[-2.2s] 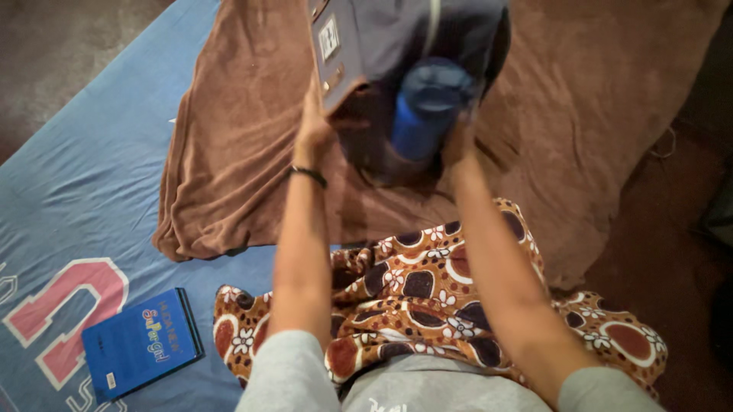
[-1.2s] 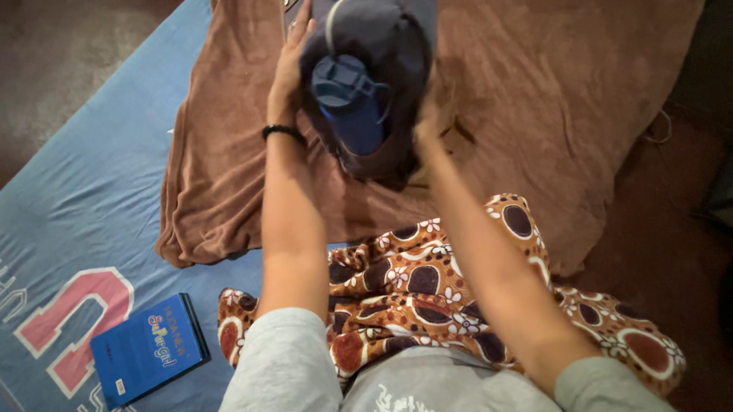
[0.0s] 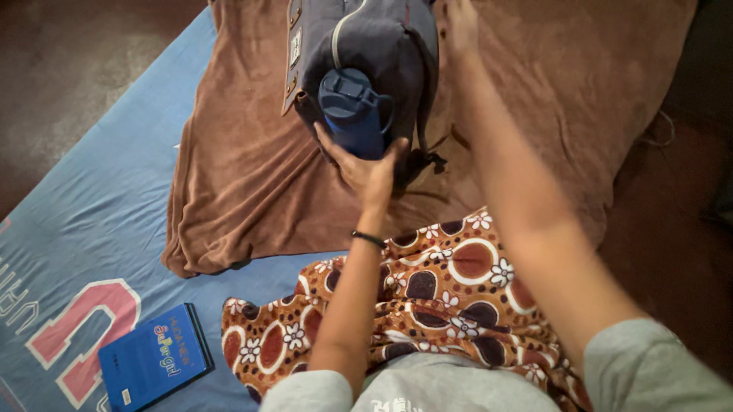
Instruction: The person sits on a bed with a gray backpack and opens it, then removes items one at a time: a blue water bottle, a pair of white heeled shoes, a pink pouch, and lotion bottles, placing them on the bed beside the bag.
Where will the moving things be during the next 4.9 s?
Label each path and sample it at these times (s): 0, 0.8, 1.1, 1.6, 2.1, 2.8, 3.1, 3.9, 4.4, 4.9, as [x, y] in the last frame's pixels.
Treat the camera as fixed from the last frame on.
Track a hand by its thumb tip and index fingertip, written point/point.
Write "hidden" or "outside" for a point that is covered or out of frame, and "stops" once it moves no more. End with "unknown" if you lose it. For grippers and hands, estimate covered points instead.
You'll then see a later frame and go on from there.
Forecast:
gray backpack: [366, 74] [388, 77] [383, 71] [377, 71] [372, 66] [377, 65] [372, 61] [375, 65] [374, 74] [373, 80]
blue water bottle: [352, 112] [317, 73] [280, 39] [278, 41] [283, 41] [286, 23] [283, 19] [290, 24] [286, 33] [281, 45]
left hand: [404, 140]/[316, 124] [352, 122]/[320, 82] [310, 77]/[286, 45] [340, 69]/[312, 68] [387, 89]/[373, 86] [318, 75]/[321, 70] [289, 70]/[298, 80] [392, 101]/[382, 92] [411, 143]/[397, 141] [335, 82]/[278, 65]
right hand: [450, 3]/[444, 4] [473, 11]/[460, 26] [470, 35]/[464, 31] [400, 86]/[444, 59] [407, 122]/[415, 114] [464, 74]/[458, 74] [481, 63]/[468, 71] [416, 128]/[428, 128] [418, 116]/[423, 111] [377, 108]/[431, 47]

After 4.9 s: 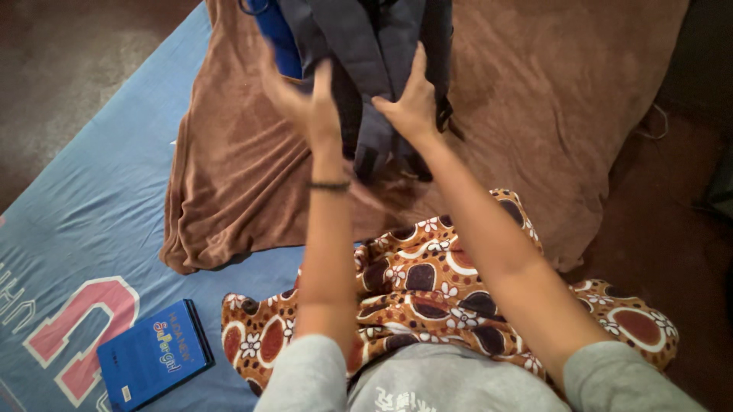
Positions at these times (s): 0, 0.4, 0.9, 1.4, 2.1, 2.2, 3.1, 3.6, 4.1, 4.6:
gray backpack: [366, 69] [372, 64] [375, 72] [384, 62] [407, 47] [400, 52] [374, 62] [343, 62] [354, 54] [357, 53]
blue water bottle: [276, 34] [277, 35] [278, 38] [289, 16] hidden hidden hidden hidden hidden hidden
left hand: [329, 69]/[273, 53] outside [390, 21]/outside [378, 29]/outside outside [385, 1]/outside [315, 21]/outside [268, 7]/outside [341, 71]/[284, 78] [404, 113]/[304, 102]
right hand: [371, 96]/[423, 34] [412, 93]/[431, 69] [441, 24]/outside [460, 27]/[470, 6] [362, 96]/[365, 65] [369, 103]/[366, 78] [428, 119]/[428, 105] [416, 121]/[412, 126] [447, 33]/[436, 31] outside

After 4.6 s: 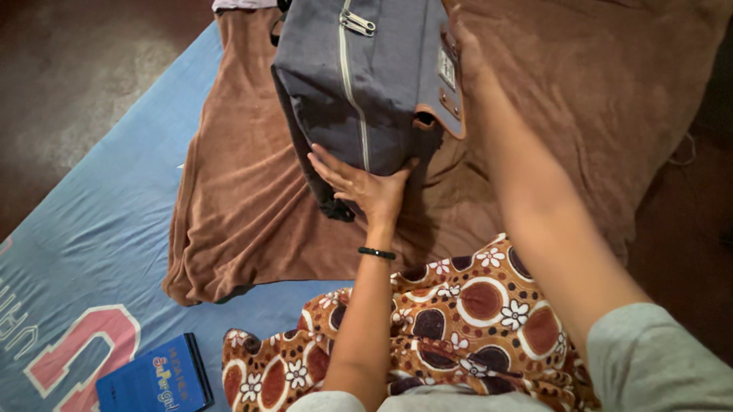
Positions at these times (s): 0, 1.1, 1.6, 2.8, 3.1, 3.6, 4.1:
gray backpack: [366, 92] [371, 93] [367, 88] [386, 99] [382, 98] [390, 107] [393, 111]
blue water bottle: hidden hidden hidden [487, 34] [490, 36] [495, 41] [502, 46]
left hand: [415, 159]/[311, 149] [361, 149]/[277, 92] [353, 150]/[277, 96] [311, 106]/[293, 92] [307, 105]/[288, 94] [316, 114]/[295, 98] [301, 69]/[266, 43]
right hand: [461, 14]/[428, 25] [502, 26]/[452, 17] outside/[417, 1] [474, 84]/[480, 68] [463, 133]/[464, 122] [501, 108]/[495, 100] [473, 115]/[465, 123]

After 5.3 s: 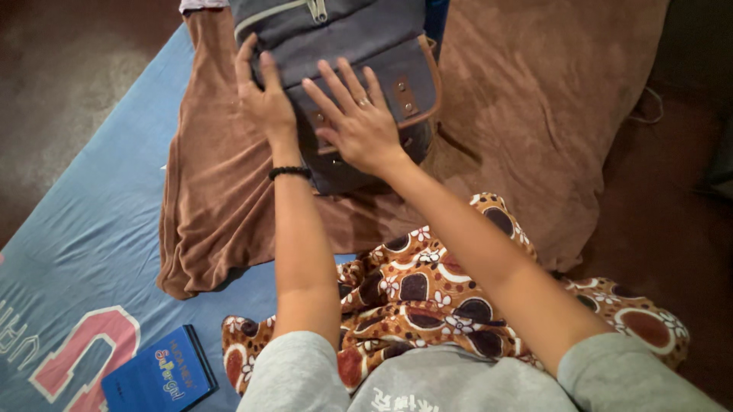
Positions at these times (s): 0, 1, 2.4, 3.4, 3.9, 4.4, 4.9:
gray backpack: [344, 86] [350, 76] [372, 84] [384, 92] [377, 91] [378, 86] [379, 76]
blue water bottle: [436, 19] hidden hidden [497, 32] [485, 37] [476, 40] [476, 32]
left hand: [274, 56]/[251, 35] [261, 79]/[259, 60] [286, 93]/[271, 78] [304, 74]/[294, 50] [274, 23]/[291, 9] [283, 13]/[285, 10] [302, 87]/[296, 77]
right hand: [322, 134]/[312, 84] [430, 112]/[423, 97] outside [484, 46]/[496, 33] [528, 4]/[513, 8] unknown

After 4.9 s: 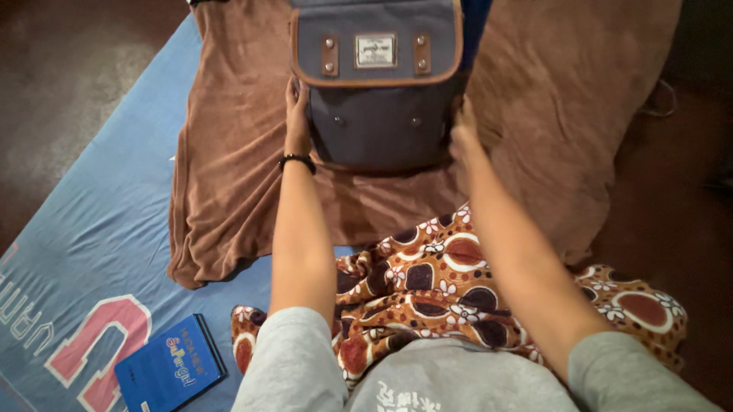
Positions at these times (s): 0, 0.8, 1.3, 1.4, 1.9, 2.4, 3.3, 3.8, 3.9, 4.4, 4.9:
gray backpack: [378, 71] [381, 70] [382, 86] [402, 86] [450, 66] [357, 55] [362, 71] [358, 70] stops
blue water bottle: [475, 25] [488, 18] [495, 37] [520, 42] [539, 94] [397, 60] [391, 92] stops
left hand: [300, 83]/[294, 73] [304, 103]/[299, 87] [301, 128]/[301, 114] [313, 120]/[307, 105] [347, 62]/[358, 59] [293, 50]/[274, 33] [347, 19]/outside [353, 36]/[350, 19] [354, 40]/[348, 22] [354, 67]/[354, 51] [348, 65]/[348, 51]
right hand: [456, 94]/[453, 84] [487, 88]/[462, 92] [518, 55]/[503, 47] [517, 62]/[499, 58] [526, 109]/[524, 103] [400, 89]/[434, 62] [457, 64]/[457, 51] [440, 97]/[432, 97] [434, 108]/[426, 109] [434, 113]/[428, 110] [432, 106]/[438, 96]

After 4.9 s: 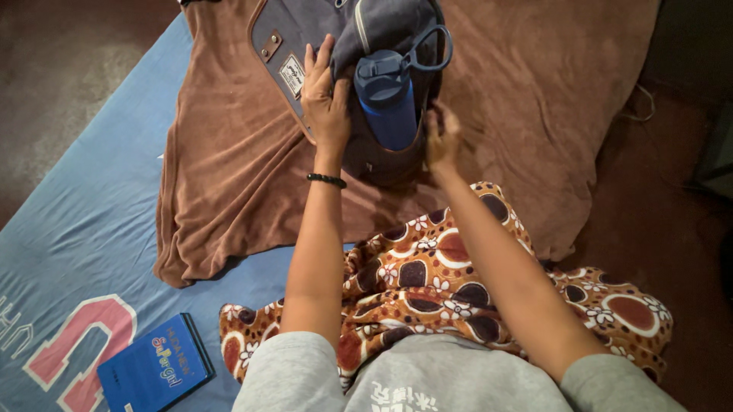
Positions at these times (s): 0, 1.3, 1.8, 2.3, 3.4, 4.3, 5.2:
gray backpack: [353, 78] [349, 70] [345, 72] [364, 58] [366, 62] [358, 65] [359, 65]
blue water bottle: [386, 100] [400, 112] [389, 111] [410, 98] [402, 103] stops
left hand: [347, 72]/[347, 58] [388, 27]/[372, 28] [237, 75]/[233, 69] [301, 77]/[285, 78] outside [321, 83]/[289, 82] [320, 83]/[288, 81]
right hand: [428, 114]/[434, 104] [375, 149]/[412, 106] [451, 73]/[483, 28] [440, 37]/[440, 10] [487, 32]/[475, 28] [375, 127]/[419, 86] [373, 130]/[419, 87]

